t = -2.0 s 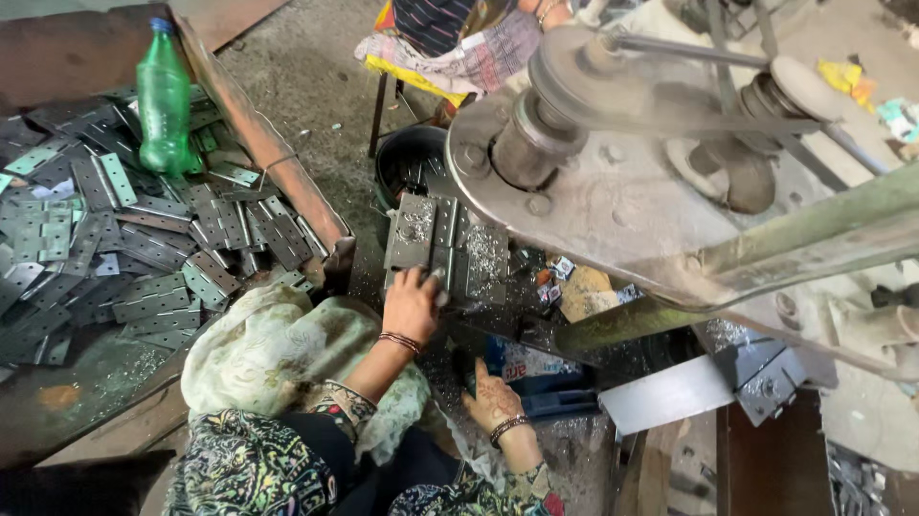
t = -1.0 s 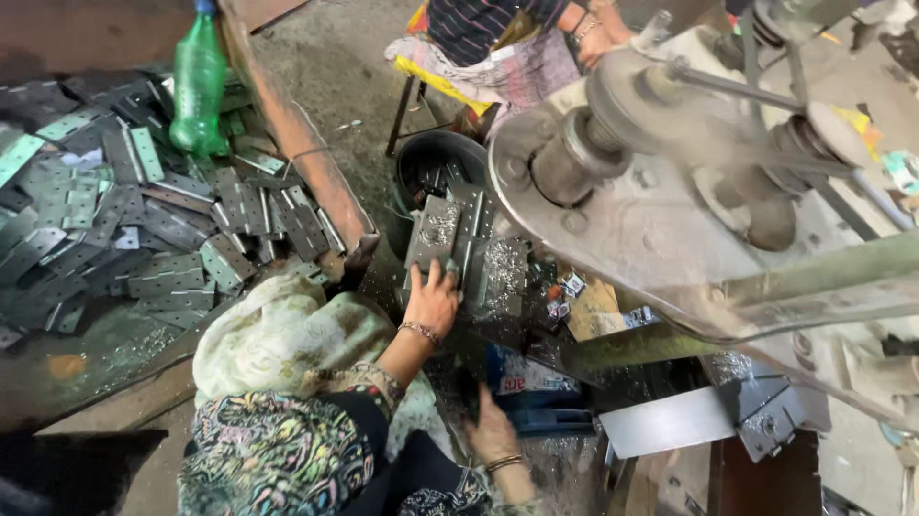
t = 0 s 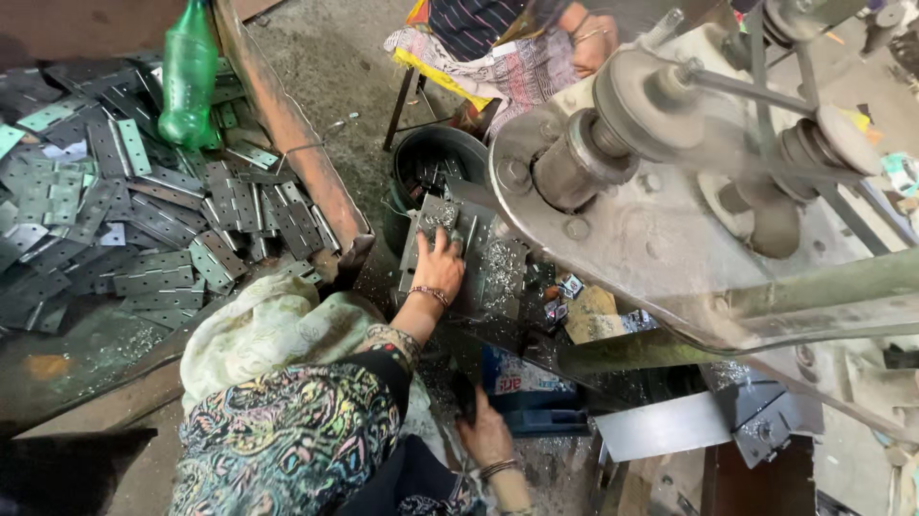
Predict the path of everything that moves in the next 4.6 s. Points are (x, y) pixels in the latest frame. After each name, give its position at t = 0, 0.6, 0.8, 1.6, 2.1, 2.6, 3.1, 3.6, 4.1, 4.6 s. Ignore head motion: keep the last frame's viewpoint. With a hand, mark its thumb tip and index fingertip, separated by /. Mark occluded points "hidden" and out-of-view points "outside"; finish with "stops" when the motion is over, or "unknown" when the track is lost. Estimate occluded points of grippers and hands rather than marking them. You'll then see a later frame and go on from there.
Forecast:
steel hinge: (467, 241) (464, 234) (459, 270) (493, 311) (459, 287) (462, 268) (465, 257) (468, 246) (470, 233) (332, 228)
dark drill press lever handle: (464, 396) (459, 393) (465, 386) (498, 380) (475, 392) (456, 403) (456, 405) (456, 405) (454, 402) (480, 375)
left hand: (458, 269)/(455, 260) (459, 258)/(456, 246) (444, 305)/(453, 280) (470, 309)/(479, 293) (453, 318)/(449, 296) (454, 303)/(448, 291) (458, 284)/(454, 271) (459, 269)/(456, 258) (461, 260)/(460, 249) (342, 250)/(335, 234)
right hand: (463, 422)/(483, 383) (458, 418)/(477, 380) (462, 411)/(483, 373) (504, 333)/(515, 311) (460, 344)/(468, 321) (442, 419)/(470, 380) (449, 421)/(474, 381) (447, 421)/(475, 382) (446, 416)/(470, 379) (479, 402)/(498, 365)

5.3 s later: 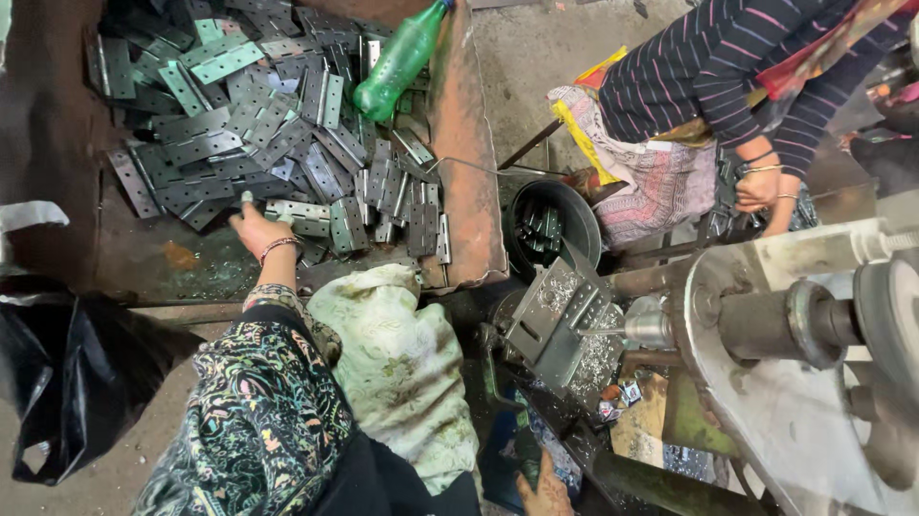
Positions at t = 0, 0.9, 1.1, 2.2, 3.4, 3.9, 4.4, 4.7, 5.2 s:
steel hinge: (297, 218) (551, 331) (555, 322) (562, 310) (569, 308) (567, 305) (571, 301) stops
dark drill press lever handle: (527, 456) (500, 440) (500, 441) (500, 449) (510, 446) (504, 450) (502, 447) (503, 443) (509, 442)
left hand: (284, 217)/(244, 190) (512, 382)/(533, 369) (517, 384)/(536, 356) (531, 369)/(527, 353) (542, 377)/(530, 359) (534, 360)/(528, 345) (542, 357)/(534, 343) (544, 357)/(533, 341) (544, 343)/(539, 329)
right hand: (517, 473)/(547, 437) (487, 463)/(519, 436) (485, 465)/(519, 436) (487, 470)/(520, 439) (497, 471)/(526, 439) (489, 472)/(521, 441) (489, 471)/(524, 438) (487, 470)/(521, 438) (498, 466)/(527, 436)

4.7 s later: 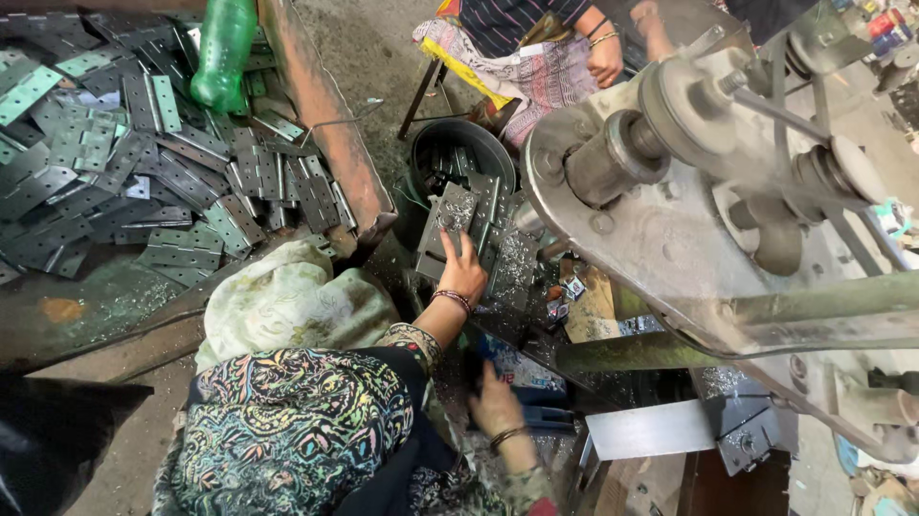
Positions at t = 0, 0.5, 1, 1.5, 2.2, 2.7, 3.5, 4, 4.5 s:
steel hinge: (485, 218) (485, 214) (482, 237) (483, 236) (483, 232) (485, 231) (489, 217) (482, 226) (467, 273)
dark drill press lever handle: (472, 370) (478, 367) (467, 380) (476, 368) (458, 385) (454, 385) (462, 385) (478, 351) (474, 342)
left hand: (478, 280)/(466, 269) (474, 266)/(468, 257) (476, 261)/(465, 253) (479, 265)/(465, 252) (478, 265)/(468, 256) (476, 264)/(469, 256) (482, 240)/(478, 232) (472, 257)/(470, 241) (447, 313)/(443, 302)
right hand: (467, 398)/(488, 360) (475, 391)/(494, 356) (461, 400)/(484, 364) (473, 393)/(494, 353) (450, 399)/(476, 364) (447, 400)/(473, 368) (455, 397)/(481, 367) (476, 375)/(495, 337) (467, 359)/(486, 326)

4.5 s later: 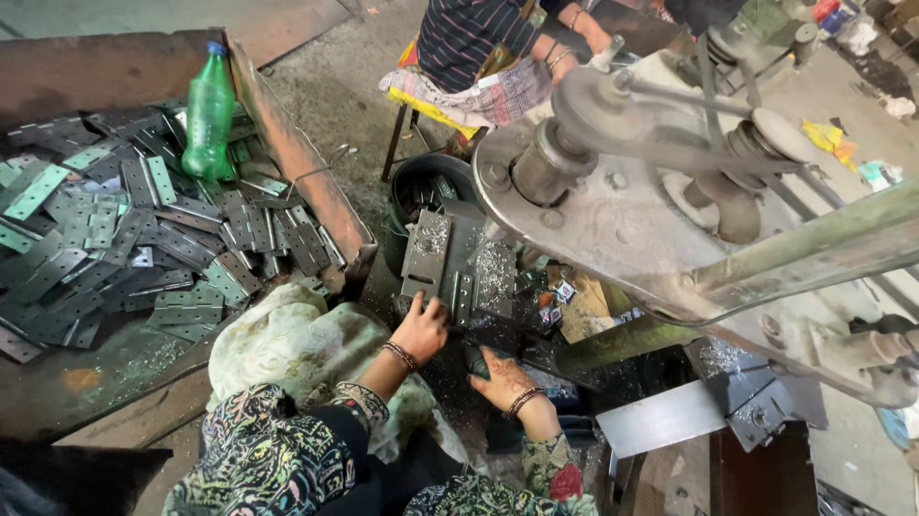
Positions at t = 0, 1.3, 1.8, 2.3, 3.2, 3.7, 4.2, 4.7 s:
steel hinge: (458, 295) (454, 283) (460, 273) (461, 268) (463, 261) (467, 252) stops
dark drill press lever handle: (475, 361) (495, 383) (478, 390) (479, 388) (463, 412) (469, 402) (480, 379) (463, 407)
left hand: (444, 336)/(440, 327) (440, 306)/(441, 282) (461, 308)/(456, 297) (460, 298)/(455, 290) (458, 298)/(455, 287) (462, 280)/(457, 271) (466, 292)/(452, 284) (465, 287)/(457, 280)
right hand: (470, 378)/(485, 344) (470, 320)/(459, 295) (477, 418)/(493, 374) (478, 412)/(491, 374) (455, 424)/(476, 386) (469, 421)/(486, 380) (479, 402)/(494, 363) (450, 415)/(470, 377)

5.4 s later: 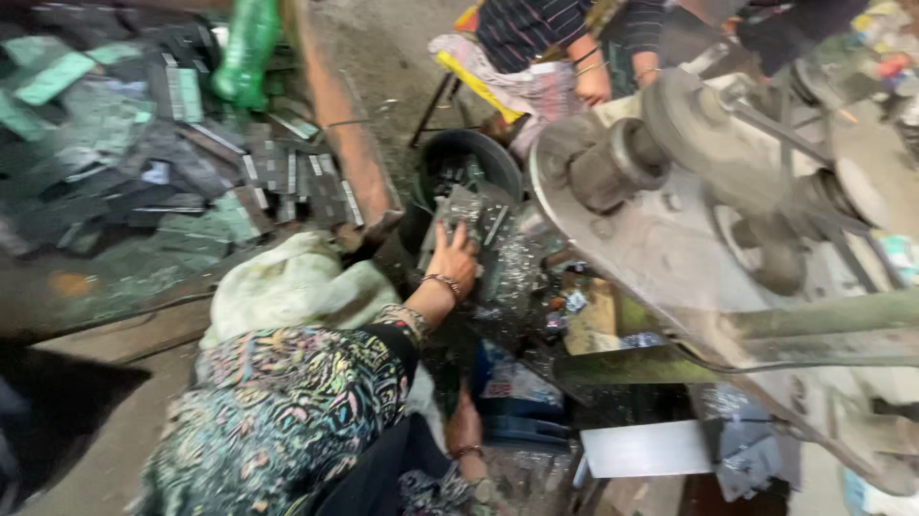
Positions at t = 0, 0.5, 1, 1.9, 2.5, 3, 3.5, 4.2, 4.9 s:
steel hinge: (491, 229) (307, 229) hidden hidden hidden hidden hidden hidden hidden
steel hinge: (194, 235) (194, 235) (197, 228) (304, 199) (483, 246) (489, 234) (489, 226) (488, 223) (486, 232)
dark drill press lever handle: (449, 394) (482, 363) (491, 374) (476, 366) (467, 371) (456, 393) (455, 392) (446, 395) (466, 381)
left hand: (469, 276)/(469, 263) (312, 237)/(307, 215) (205, 236)/(166, 212) (300, 217)/(314, 199) (467, 315)/(475, 290) (465, 293)/(462, 279) (467, 279)/(468, 263) (465, 277)/(463, 267) (472, 257)/(473, 247)
right hand: (437, 403)/(464, 365) (480, 388)/(500, 352) (493, 398)/(510, 361) (470, 388)/(493, 354) (456, 392)/(484, 358) (440, 410)/(470, 372) (450, 413)/(477, 378) (437, 412)/(466, 375) (461, 409)/(481, 373)

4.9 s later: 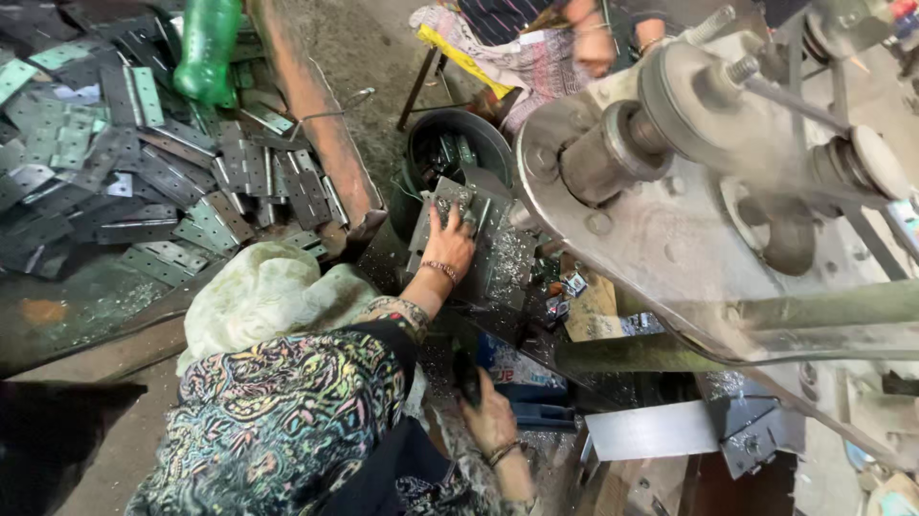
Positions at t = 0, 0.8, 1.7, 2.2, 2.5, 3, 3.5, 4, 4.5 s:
steel hinge: (478, 224) (465, 258) (502, 283) (464, 259) (468, 248) (473, 242) (475, 242) (479, 226) (479, 219)
dark drill press lever handle: (467, 377) (461, 372) (474, 395) (466, 353) (447, 386) (452, 384) (462, 373) stops
left hand: (466, 249)/(467, 239) (457, 292)/(458, 269) (469, 268)/(474, 248) (455, 296)/(455, 280) (458, 283)/(454, 269) (462, 271)/(458, 259) (466, 274)/(459, 262) (466, 258)/(463, 246) (470, 244)/(469, 231)
right hand: (464, 404)/(482, 366) (455, 396)/(480, 360) (517, 307)/(532, 293) (459, 362)/(476, 330) (437, 401)/(468, 362) (446, 403)/(472, 366) (456, 397)/(480, 362) stops

